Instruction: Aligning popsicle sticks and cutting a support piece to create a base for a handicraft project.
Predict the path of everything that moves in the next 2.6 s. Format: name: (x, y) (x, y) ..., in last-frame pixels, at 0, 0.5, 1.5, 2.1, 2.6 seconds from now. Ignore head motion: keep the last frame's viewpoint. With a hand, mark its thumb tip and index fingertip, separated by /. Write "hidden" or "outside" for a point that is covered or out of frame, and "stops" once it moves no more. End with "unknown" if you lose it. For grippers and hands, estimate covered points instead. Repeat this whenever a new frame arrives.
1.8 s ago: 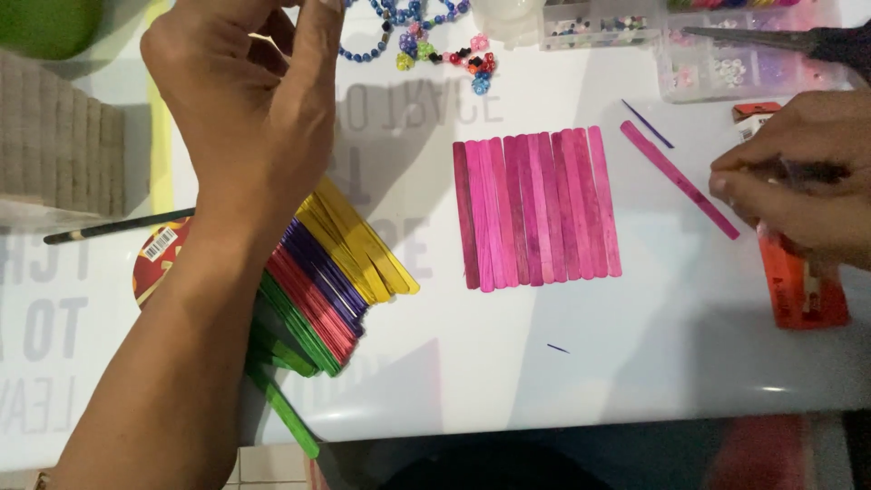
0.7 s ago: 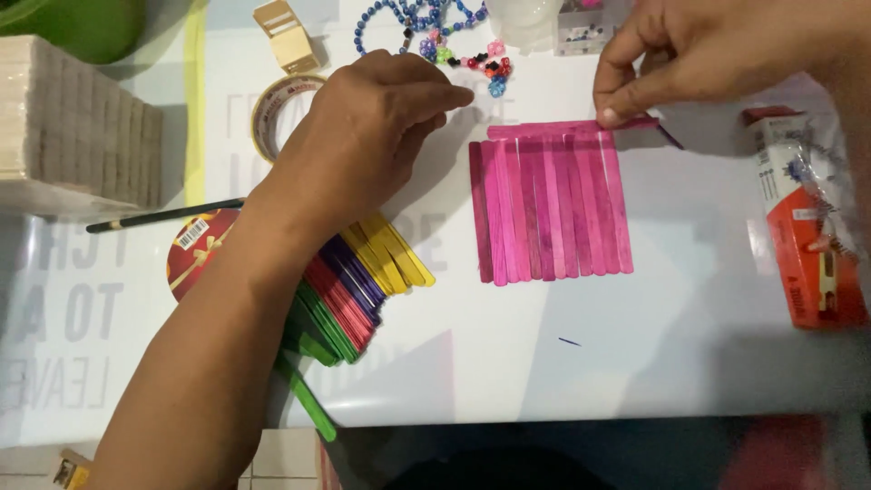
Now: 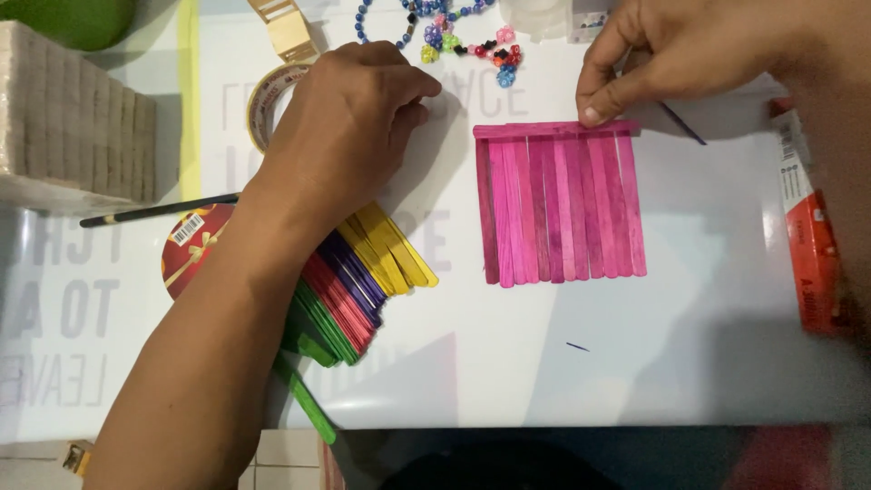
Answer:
left hand: (412, 101)/(433, 91) (412, 112)/(422, 124) (408, 108)/(415, 128) (412, 115)/(425, 115) (414, 110)/(426, 114)

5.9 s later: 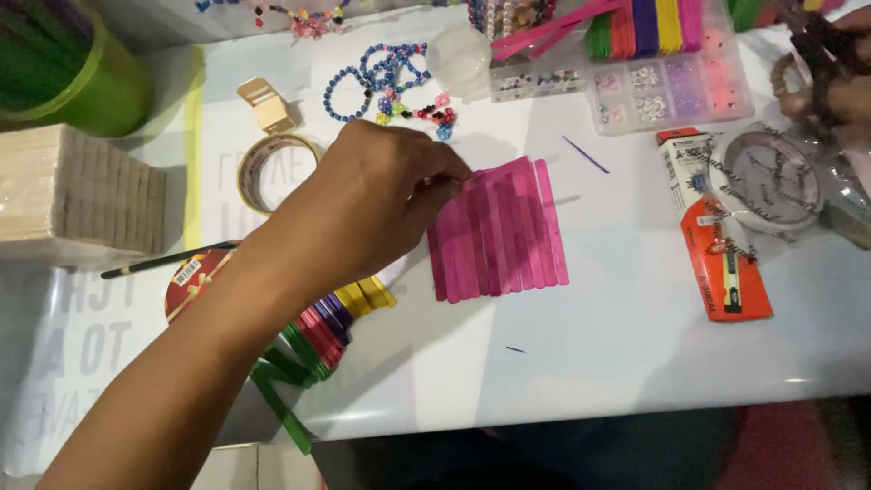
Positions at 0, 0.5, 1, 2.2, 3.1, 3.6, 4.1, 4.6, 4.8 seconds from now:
black-handled scissors: hidden (840, 32) (844, 28) (850, 51) hidden hidden (597, 423) (583, 429) (588, 427)
pink popsicle stick with dark marks: (487, 173) (630, 193) stops
bright pink popsicle stick: hidden hidden hidden (607, 255) (601, 241) (551, 308) (560, 381) (567, 400) (565, 398)
pair of pink popsicle sticks: (547, 31) hidden hidden (660, 236) (654, 229) stops
left hand: (455, 185)/(467, 187) (554, 26)/(614, 3) (583, 30)/(632, 1) (662, 204)/(658, 224) (646, 212)/(636, 215) (546, 322)/(549, 314) (555, 388)/(563, 382) (558, 403)/(559, 410) (558, 401)/(552, 417)

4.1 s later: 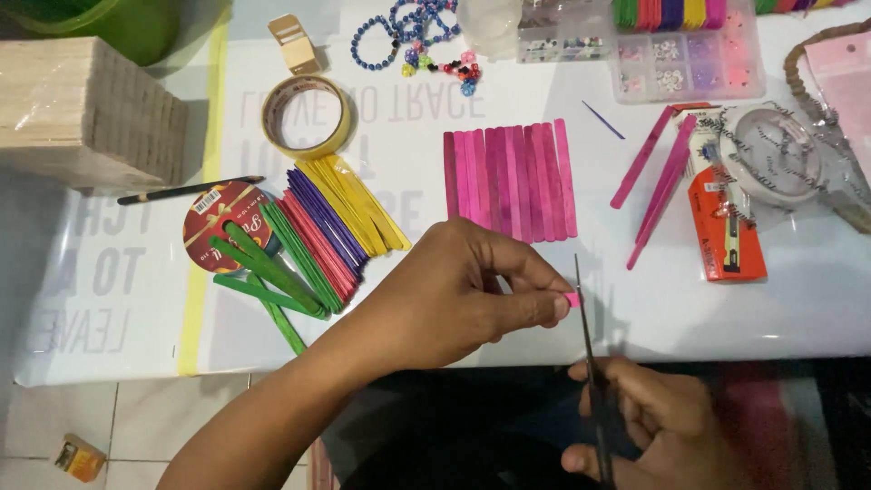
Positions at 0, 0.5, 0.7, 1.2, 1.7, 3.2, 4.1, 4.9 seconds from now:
black-handled scissors: (591, 367) (579, 368) (582, 371) (578, 377) (575, 376) (577, 374) (575, 376) (663, 328)
bright pink popsicle stick: (570, 298) (574, 320) (571, 319) (573, 315) (568, 314) (573, 316) (570, 317) (572, 279)
left hand: (567, 302)/(572, 302) (566, 321)/(565, 330) (565, 320)/(558, 336) (560, 319)/(561, 332) (565, 316)/(555, 332) (567, 318)/(565, 328) (565, 319)/(559, 332) (572, 285)/(567, 296)
right hand: (562, 459)/(575, 382) (541, 450)/(563, 373) (543, 448)/(563, 375) (541, 449)/(556, 409) (541, 447)/(558, 413) (539, 448)/(550, 402) (538, 451)/(548, 397) (713, 390)/(709, 301)

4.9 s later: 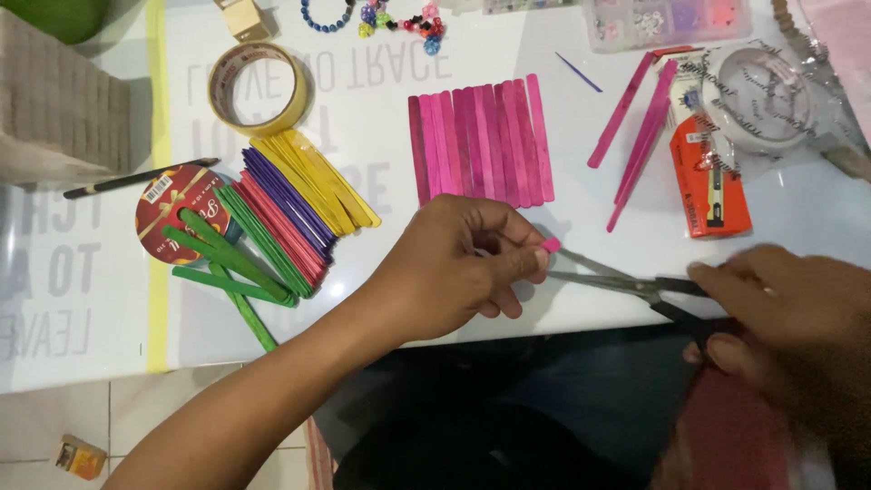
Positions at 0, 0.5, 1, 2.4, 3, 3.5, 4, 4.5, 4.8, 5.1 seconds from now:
black-handled scissors: (651, 290) (637, 271) stops
bright pink popsicle stick: (550, 246) (547, 252) (542, 215) (511, 25) (541, 68) (548, 85) (549, 88) (549, 80) (551, 84) (534, 73)
pair of pink popsicle sticks: (644, 142) (642, 151) (620, 116) (499, 9) (530, 42) (531, 53) (530, 52) (529, 54) (528, 56) (511, 44)
left hand: (549, 252)/(546, 265) (544, 260)/(546, 266) (541, 234)/(544, 223) (506, 53)/(510, 29) (523, 81)/(531, 61) (527, 101)/(540, 76) (531, 105)/(540, 78) (526, 99)/(535, 74) stops
right hand: (702, 349)/(696, 260) (676, 166)/(638, 143) (624, 167)/(633, 138) (524, 105)/(517, 80) (542, 63)/(562, 48) (541, 58)/(564, 47) (547, 70)/(567, 45) (546, 72)/(570, 51) (549, 76)/(565, 52) (554, 82)/(559, 47)

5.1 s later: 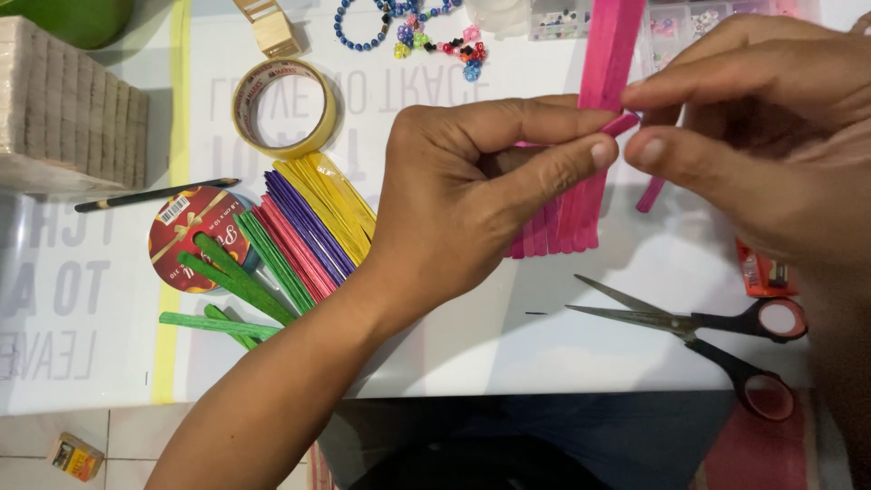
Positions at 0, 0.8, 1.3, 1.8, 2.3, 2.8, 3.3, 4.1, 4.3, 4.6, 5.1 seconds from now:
bright pink popsicle stick: (619, 125) (747, 76) (683, 110) (671, 121) (678, 118) (663, 120) (655, 113) (650, 115) (647, 114) (784, 98) (637, 103)
pair of pink popsicle sticks: (602, 95) (605, 137) (611, 165) (633, 166) (643, 164) (644, 171) (633, 164) (626, 172) (625, 169) (424, 59) (408, 118)
left hand: (605, 151)/(611, 122) (605, 175)/(603, 108) (609, 199)/(618, 169) (618, 200)/(624, 185) (622, 198)/(631, 182) (624, 206)/(625, 192) (616, 198)/(618, 181) (614, 206)/(613, 192) (609, 202)/(612, 187) (405, 99)/(424, 82) (358, 120)/(371, 68)
right hand: (620, 123)/(631, 87) (737, 62)/(735, 55) (681, 119)/(689, 73) (667, 132)/(675, 82) (662, 135)/(673, 96) (650, 129)/(664, 114) (643, 121)/(652, 108) (638, 122)/(655, 104) (635, 120)/(650, 102) (724, 54)/(693, 65) (711, 36)/(677, 25)

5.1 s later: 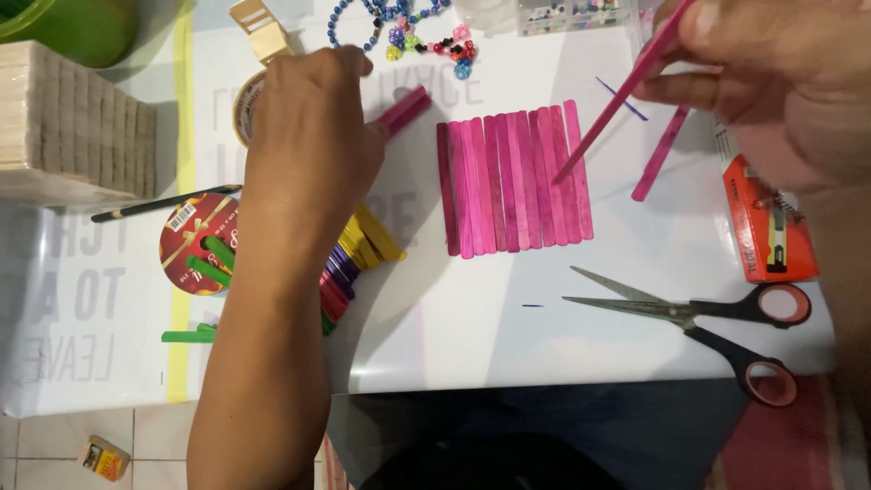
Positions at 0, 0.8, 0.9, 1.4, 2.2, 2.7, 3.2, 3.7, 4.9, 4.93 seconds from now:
black-handled scissors: (685, 314) (685, 314) (685, 314) (681, 314) (716, 308) (733, 340) (625, 366) (622, 354) (629, 383) (628, 386)
bright pink popsicle stick: (623, 93) (569, 108) (562, 112) (540, 124) (554, 148) (606, 226) (628, 269) (633, 274) (641, 312) (641, 315)
pair of pink popsicle sticks: (395, 118) (328, 158) stops
left hand: (348, 123)/(359, 71) (559, 124)/(556, 129) (545, 128)/(543, 134) (517, 142)/(527, 150) (538, 163)/(542, 170) (595, 236)/(594, 234) (620, 280)/(617, 276) (620, 285)/(620, 283) (625, 322)/(628, 319) (625, 324)/(628, 321)
right hand: (692, 21)/(659, 12) (573, 122)/(585, 103) (584, 108)/(586, 93) (773, 351)/(745, 301) (801, 366)/(769, 308) (715, 443)/(688, 343) (598, 453)/(617, 352) (602, 430)/(607, 355) (595, 453)/(609, 390) (594, 454)/(609, 388)

